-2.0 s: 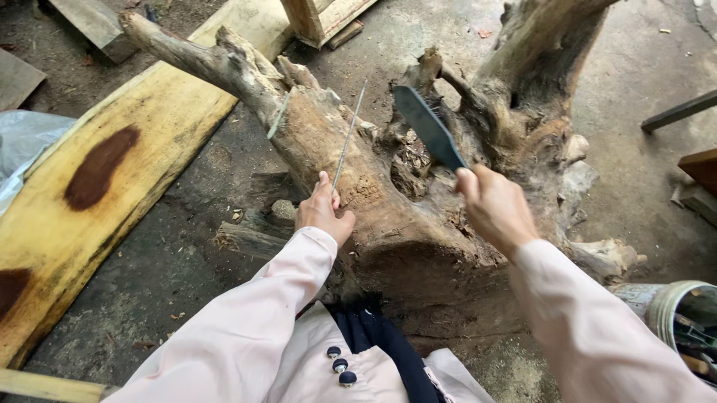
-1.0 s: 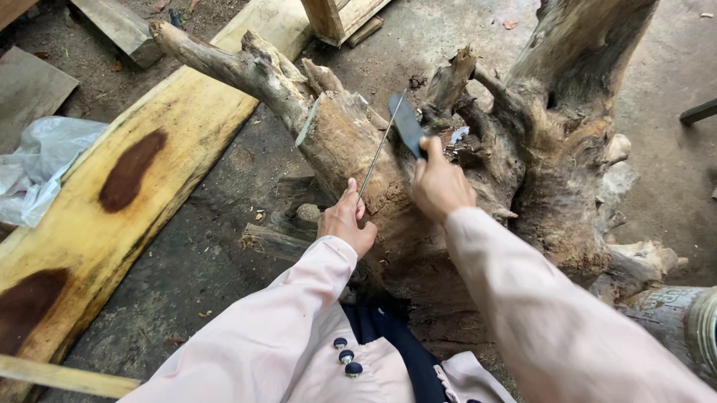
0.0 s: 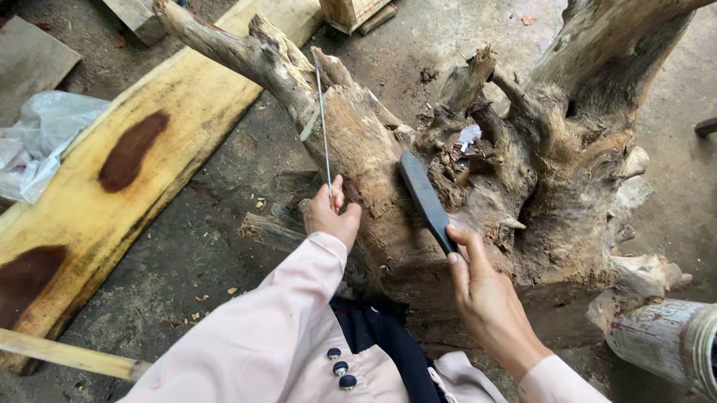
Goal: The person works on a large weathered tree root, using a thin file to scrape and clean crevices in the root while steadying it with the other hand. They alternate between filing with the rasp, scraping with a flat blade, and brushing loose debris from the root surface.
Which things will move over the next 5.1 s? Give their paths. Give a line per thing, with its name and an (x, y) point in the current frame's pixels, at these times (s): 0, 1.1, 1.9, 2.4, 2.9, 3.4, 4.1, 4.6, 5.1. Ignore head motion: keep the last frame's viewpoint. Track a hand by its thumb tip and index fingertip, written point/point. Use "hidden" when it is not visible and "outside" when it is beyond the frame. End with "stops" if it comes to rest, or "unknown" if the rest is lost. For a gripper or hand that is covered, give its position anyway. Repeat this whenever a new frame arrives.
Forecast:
black-handled wire brush: (430, 208) (361, 130) (441, 283) (441, 288) (397, 294) (401, 331) (477, 319) (586, 310) (571, 309)
thin metal file: (324, 132) (265, 190) (251, 260) (284, 281) (303, 325) (283, 378) (312, 375) (310, 371) (317, 373)
left hand: (353, 202)/(337, 207) (310, 229)/(302, 238) (303, 278)/(293, 285) (333, 299)/(322, 307) (348, 344)/(338, 356) (338, 386)/(330, 399) (359, 387)/(351, 400) (360, 381)/(353, 393) (368, 383)/(362, 396)
right hand: (450, 248)/(449, 226) (396, 182)/(392, 163) (488, 331)/(467, 289) (488, 337)/(478, 305) (432, 322)/(425, 296) (439, 356)/(431, 332) (542, 330)/(557, 321) (648, 324)/(657, 303) (611, 314)/(634, 294)

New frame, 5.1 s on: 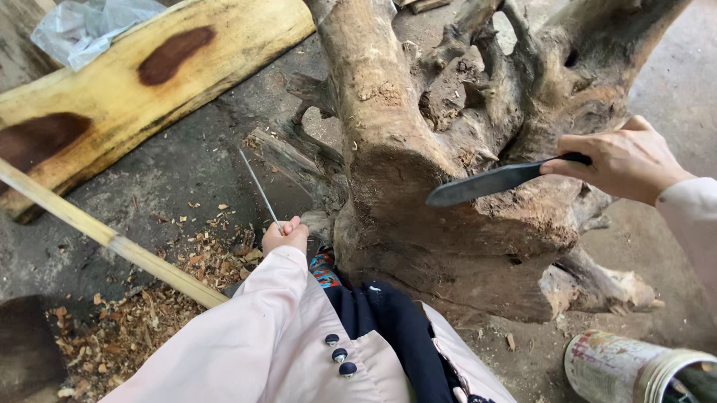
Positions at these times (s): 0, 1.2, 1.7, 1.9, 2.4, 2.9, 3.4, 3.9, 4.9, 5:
black-handled wire brush: (501, 179) (551, 211) (459, 107) (456, 60) (444, 81) (431, 20) outside (484, 36) outside (468, 17)
thin metal file: (261, 189) (326, 8) outside outside outside outside outside stops
left hand: (304, 221)/(294, 227) (351, 86)/(337, 89) (373, 60)/(365, 56) (370, 47)/(357, 46) (375, 48)/(367, 20) (373, 61)/(359, 18) stops
right hand: (532, 177)/(560, 173) (570, 272)/(571, 247) (476, 133)/(470, 130) (471, 100)/(472, 94) (453, 120)/(461, 105) (440, 65)/(444, 47) (441, 18)/(442, 8) (499, 90)/(505, 63) (469, 13)/(471, 4) (479, 63)/(483, 47)

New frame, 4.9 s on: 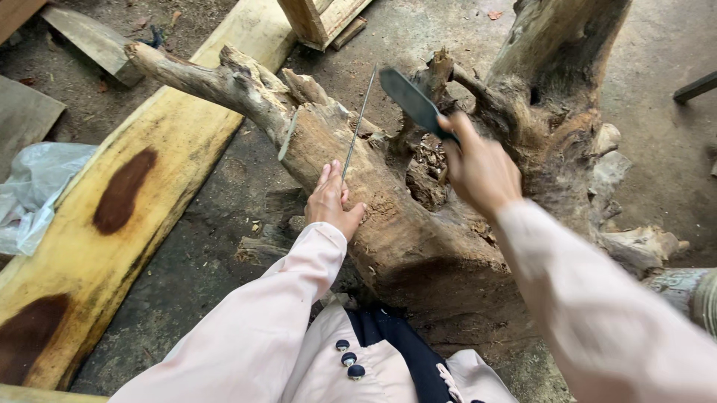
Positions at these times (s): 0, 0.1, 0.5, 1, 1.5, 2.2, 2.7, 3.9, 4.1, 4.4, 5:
black-handled wire brush: (419, 109) (454, 156) (503, 73) (537, 171) (551, 132) (563, 217) (616, 179) (594, 191) (570, 285) (563, 197) (597, 275)
thin metal file: (358, 125) (357, 127) (360, 128) (362, 124) (362, 132) (365, 126) (368, 130) (372, 128) (372, 126) (372, 134) (429, 150)
left hand: (361, 204)/(330, 161) (362, 205)/(331, 162) (363, 204)/(332, 161) (364, 205)/(336, 161) (365, 204)/(336, 161) (367, 205)/(338, 160) (368, 205)/(340, 161) (380, 211)/(352, 173) (379, 210)/(347, 161) (379, 213)/(347, 166) (421, 237)/(394, 193)
right hand: (452, 147)/(446, 132) (489, 202)/(483, 180) (515, 103)/(526, 92) (552, 231)/(557, 215) (571, 184)/(575, 166) (570, 276)/(576, 256) (600, 228)/(616, 216) (572, 237)/(584, 231) (578, 335)/(592, 314) (579, 256)/(590, 236) (586, 325)/(599, 312)

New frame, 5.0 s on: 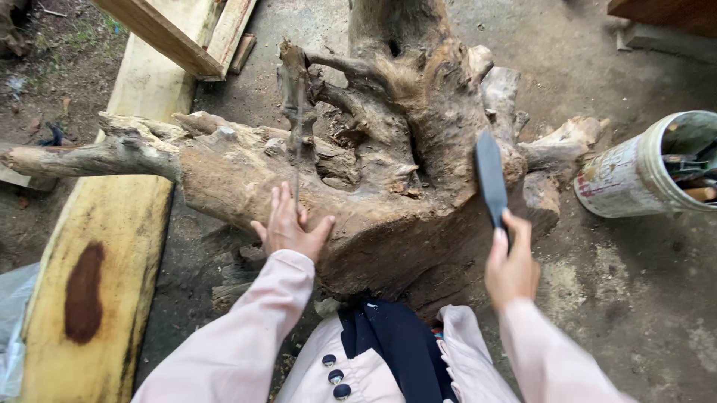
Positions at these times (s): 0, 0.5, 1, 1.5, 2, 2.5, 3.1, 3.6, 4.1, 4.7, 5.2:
black-handled wire brush: (493, 188) (493, 202) (522, 163) (536, 126) (531, 99) (542, 126) (580, 123) (542, 108) (547, 112) (543, 126) (548, 127)
thin metal file: (299, 139) (302, 145) (368, 159) (365, 147) (371, 147) (348, 155) stops
left hand: (329, 221)/(288, 192) (334, 224)/(297, 196) (380, 236)/(350, 195) (391, 217)/(359, 192) (392, 216)/(365, 222) (393, 217)/(356, 212) (392, 218)/(355, 219) (391, 217)/(355, 215) (392, 216)/(365, 228) stops
right hand: (499, 237)/(508, 220) (490, 239)/(499, 224) (523, 195)/(528, 185) (541, 143)/(542, 135) (538, 115)/(537, 104) (568, 166)/(561, 155) (580, 146)/(570, 137) (559, 136)/(551, 128) (556, 141)/(550, 133) (551, 141)/(550, 133) (566, 147)/(559, 141)

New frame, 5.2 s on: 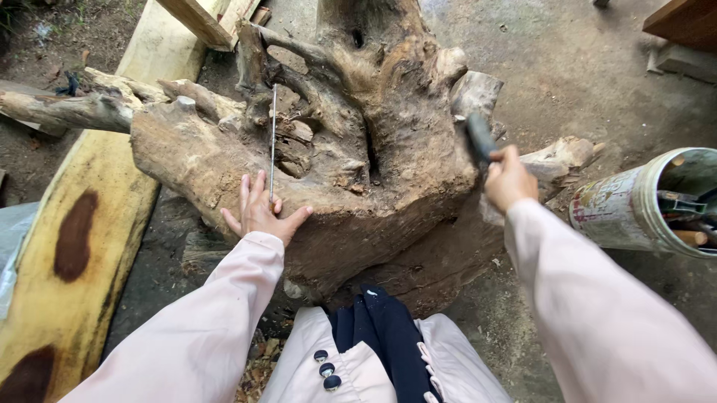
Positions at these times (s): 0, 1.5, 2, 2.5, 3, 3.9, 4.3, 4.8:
black-handled wire brush: (482, 141) (436, 205) (407, 225) (400, 265) (363, 227) (316, 199) (328, 297) (303, 286)
thin metal file: (272, 143) (273, 144) (269, 149) (265, 148) (261, 144) (242, 135) (183, 130) (145, 122)
left hand: (309, 211)/(281, 213) (309, 214)/(272, 193) (304, 218)/(273, 203) (285, 223)/(265, 194) (283, 222)/(259, 196) (261, 204)/(246, 204) (213, 195)/(203, 196) (182, 190)/(164, 166)
right hand: (494, 165)/(492, 158) (425, 246)/(435, 228) (400, 267)/(408, 250) (394, 319)/(401, 297) (369, 282)/(373, 263) (332, 259)/(334, 237) (342, 353)/(342, 325) (324, 341)/(321, 314)

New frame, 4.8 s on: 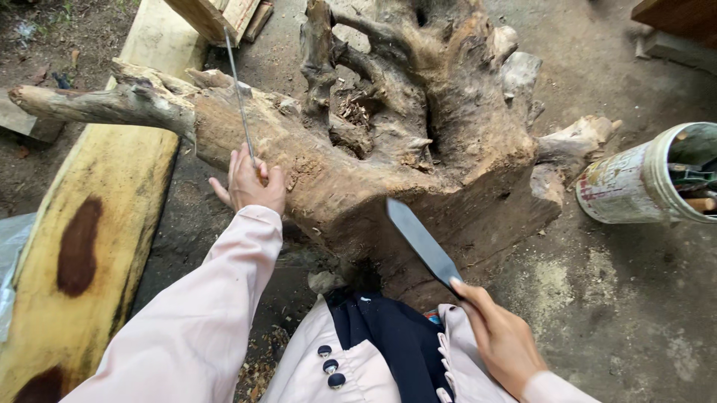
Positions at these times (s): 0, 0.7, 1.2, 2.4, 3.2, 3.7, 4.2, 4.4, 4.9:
black-handled wire brush: (429, 251) (454, 233) (396, 185) (394, 229) (324, 190) (313, 219) (441, 237) (389, 189) (484, 197)
thin metal file: (240, 97) (263, 109) (258, 111) (159, 308) (187, 347) (204, 338) (228, 323) (239, 304) (264, 272)
left hand: (275, 169)/(253, 145) (275, 183)/(269, 176) (266, 181)/(247, 140) (216, 323)/(212, 322) (243, 372)/(234, 372) (258, 365)/(252, 376) (279, 349)/(274, 363) (288, 332)/(283, 344) (316, 298)/(306, 295)
right hand: (461, 301)/(455, 275) (498, 273)/(488, 256) (438, 228)/(430, 214) (440, 276)/(423, 248) (373, 222)/(364, 209) (365, 251)/(349, 232) (487, 282)/(472, 257) (437, 229)/(429, 210) (523, 241)/(511, 223)

